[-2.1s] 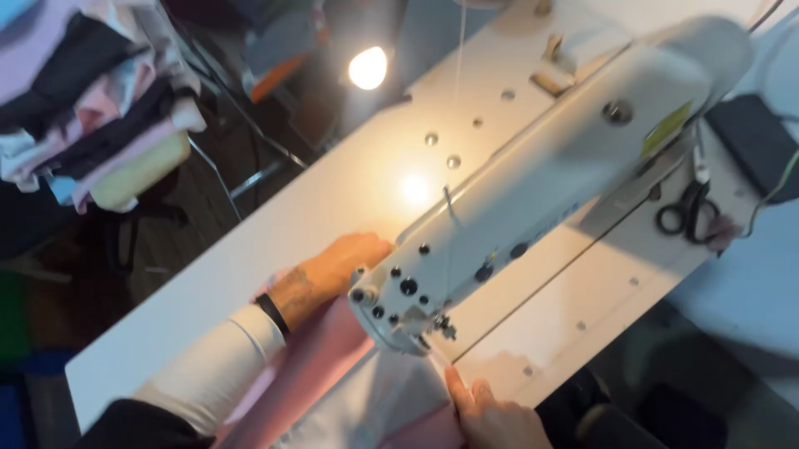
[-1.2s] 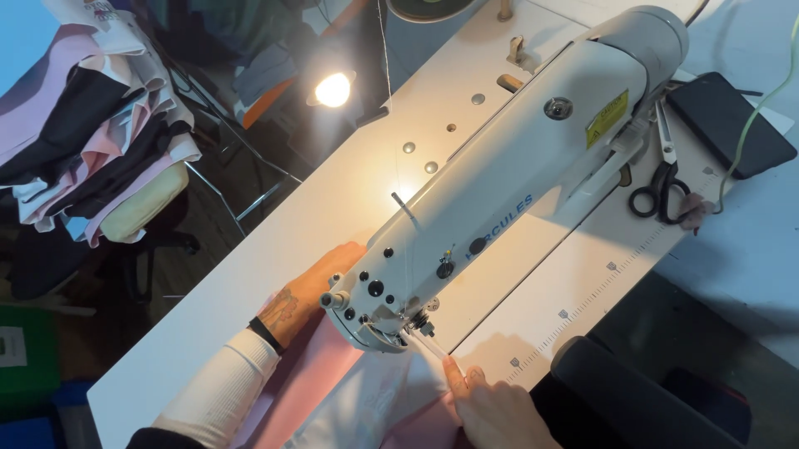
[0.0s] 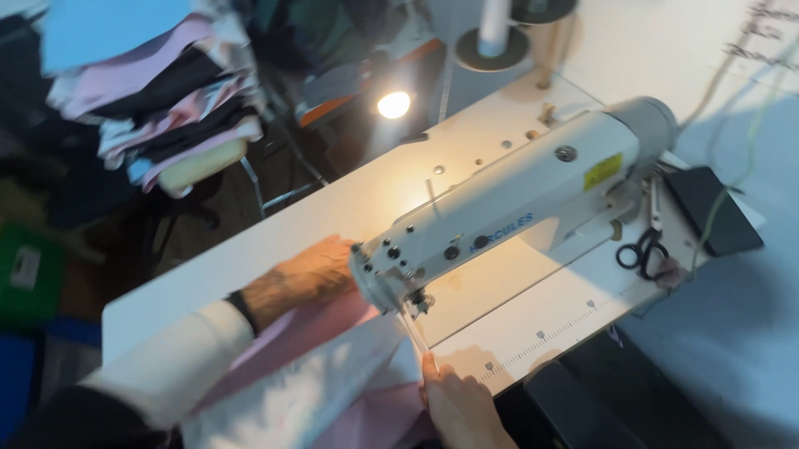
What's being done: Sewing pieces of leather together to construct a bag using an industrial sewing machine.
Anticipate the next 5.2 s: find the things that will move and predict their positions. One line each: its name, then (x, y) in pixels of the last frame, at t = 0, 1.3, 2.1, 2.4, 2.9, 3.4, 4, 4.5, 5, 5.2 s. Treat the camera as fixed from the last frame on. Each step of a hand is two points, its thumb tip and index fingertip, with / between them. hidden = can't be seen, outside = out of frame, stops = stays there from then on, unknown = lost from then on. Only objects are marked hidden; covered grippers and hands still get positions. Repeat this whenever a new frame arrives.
pink, white and black leather bag piece: (306, 380) (270, 417) (277, 401) (268, 410) (295, 383) (295, 399) (312, 397) (290, 393) (296, 418) (291, 412)
left hand: (364, 274)/(365, 271) (399, 371)/(401, 336) outside/(400, 406) (387, 441)/(387, 381) (390, 431)/(374, 390) (325, 401)/(321, 369) (359, 426)/(366, 398) (408, 400)/(415, 366) (405, 404)/(414, 378) (401, 390)/(410, 369)
right hand: (425, 397)/(430, 358) (431, 403)/(431, 375) (450, 438)/(444, 403) (432, 428)/(440, 380) outside/(438, 439) outside/(460, 406) outside/(462, 429) outside/(448, 426) (440, 416)/(426, 388) (428, 409)/(415, 386)

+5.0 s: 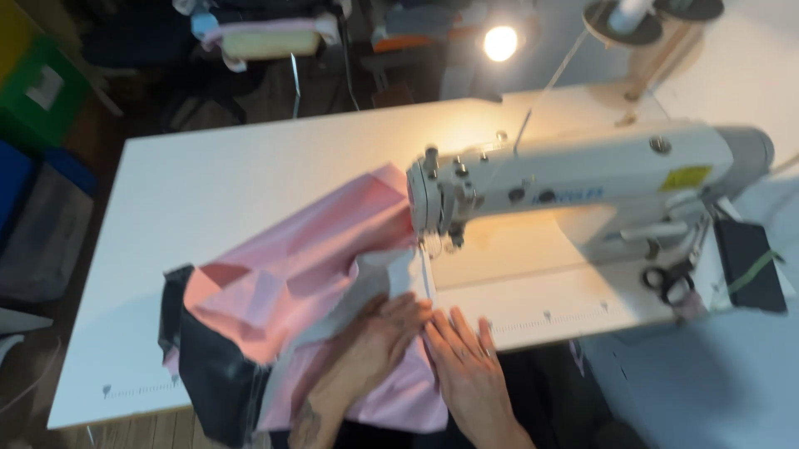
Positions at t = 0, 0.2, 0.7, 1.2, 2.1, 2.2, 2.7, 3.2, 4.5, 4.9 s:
pink, white and black leather bag piece: (306, 306) (302, 303) (298, 305) (306, 283) (303, 308) (300, 298) (297, 292) (303, 248) (306, 258) (301, 256)
left hand: (411, 332)/(426, 315) (411, 320)/(424, 306) (400, 296)/(420, 270) (401, 279)/(415, 257) (406, 293)/(417, 271) (410, 278)/(414, 259) (406, 279)/(414, 258) (404, 243)/(417, 218) (328, 358)/(335, 330) (298, 352)/(300, 320)
right hand: (435, 358)/(433, 328) (429, 346)/(425, 321) (418, 349)/(417, 321) (414, 332)/(417, 304) (416, 366)/(427, 321) (410, 375)/(422, 325) (403, 363)/(422, 305) (395, 332)/(422, 278) (418, 368)/(419, 345) (592, 370)/(531, 353)

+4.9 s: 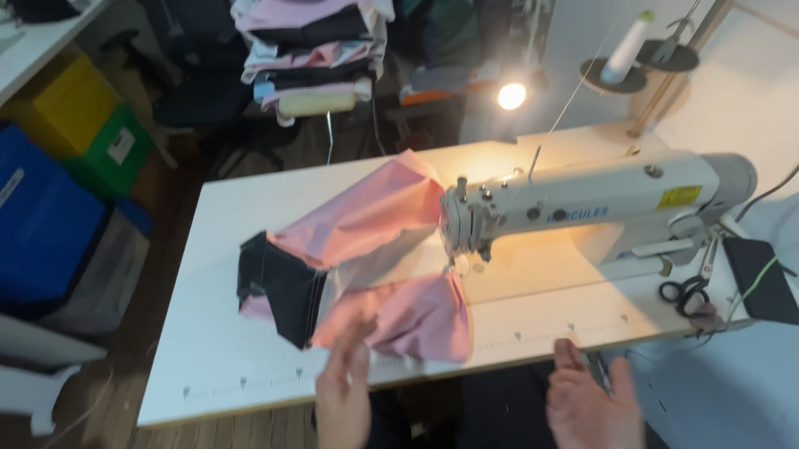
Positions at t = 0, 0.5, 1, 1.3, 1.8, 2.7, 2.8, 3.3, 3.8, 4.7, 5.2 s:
pink, white and black leather bag piece: (362, 262) (340, 267) (299, 273) (250, 257) (254, 271) stops
white sewing thread: hidden hidden hidden hidden (418, 218) (453, 224) (447, 224) (461, 228) (422, 227) (425, 236) (434, 235)
left hand: (365, 343)/(363, 317) (427, 267)/(417, 241) (389, 277)/(383, 250) (340, 267)/(342, 239) (410, 229)/(408, 213) (452, 231)/(449, 228) (444, 233)/(439, 228) (460, 235)/(455, 228) (427, 239)/(423, 238) (407, 238)/(411, 239) (407, 236)/(411, 235)

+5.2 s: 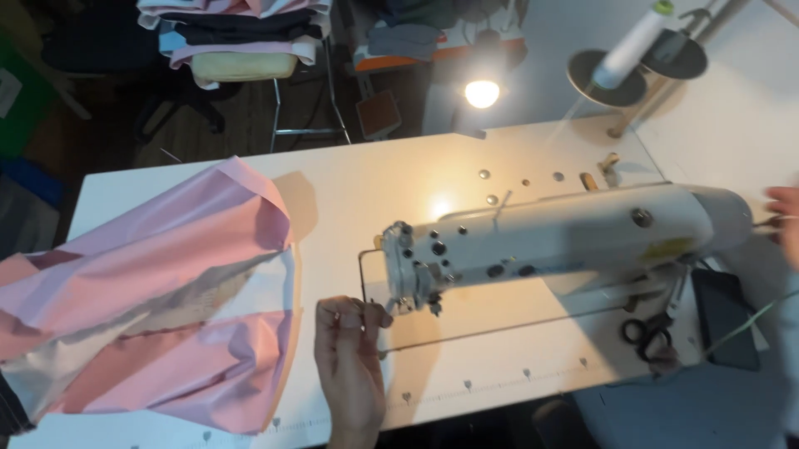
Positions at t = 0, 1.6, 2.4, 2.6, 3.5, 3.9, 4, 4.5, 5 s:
white sewing thread: (390, 312) (398, 276) (408, 275) (355, 279) (403, 293) (390, 283) (391, 278) (357, 283) (341, 294)
left hand: (354, 311)/(359, 310) (390, 294)/(390, 269) (397, 289)/(402, 262) (357, 291)/(344, 280) (399, 304)/(398, 299) (391, 298)/(391, 295) (391, 296)/(391, 289) (357, 289)/(359, 288) (338, 304)/(340, 286)

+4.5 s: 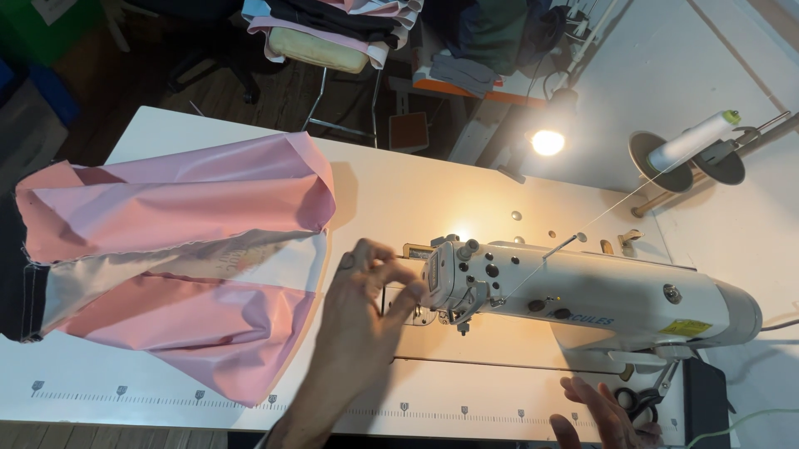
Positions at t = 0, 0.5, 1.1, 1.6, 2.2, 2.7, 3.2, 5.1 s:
white sewing thread: (424, 287) (410, 293) (454, 300) (407, 272) (367, 308) (332, 304) (356, 299) (195, 438)
left hand: (425, 292)/(423, 292) (406, 301)/(410, 285) (449, 312)/(447, 307) (402, 278)/(397, 278) (348, 319)/(346, 312) (305, 305)/(310, 306) (267, 281)/(283, 298) outside
right hand: (561, 413)/(582, 382) (567, 409)/(583, 376) (574, 406)/(586, 369) (576, 409)/(591, 370) (572, 410)/(587, 378) (537, 425)/(546, 395) outside/(568, 431) outside

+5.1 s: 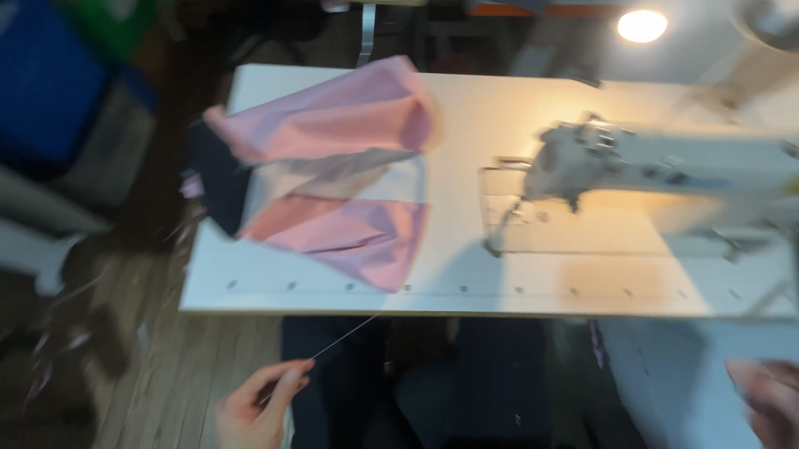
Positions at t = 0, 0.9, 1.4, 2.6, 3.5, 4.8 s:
black-handled scissors: hidden hidden (755, 389) (779, 285) stops
white sewing thread: (346, 337) hidden hidden (530, 294) (563, 230) (537, 235)
left hand: (292, 368)/(299, 363) outside unknown

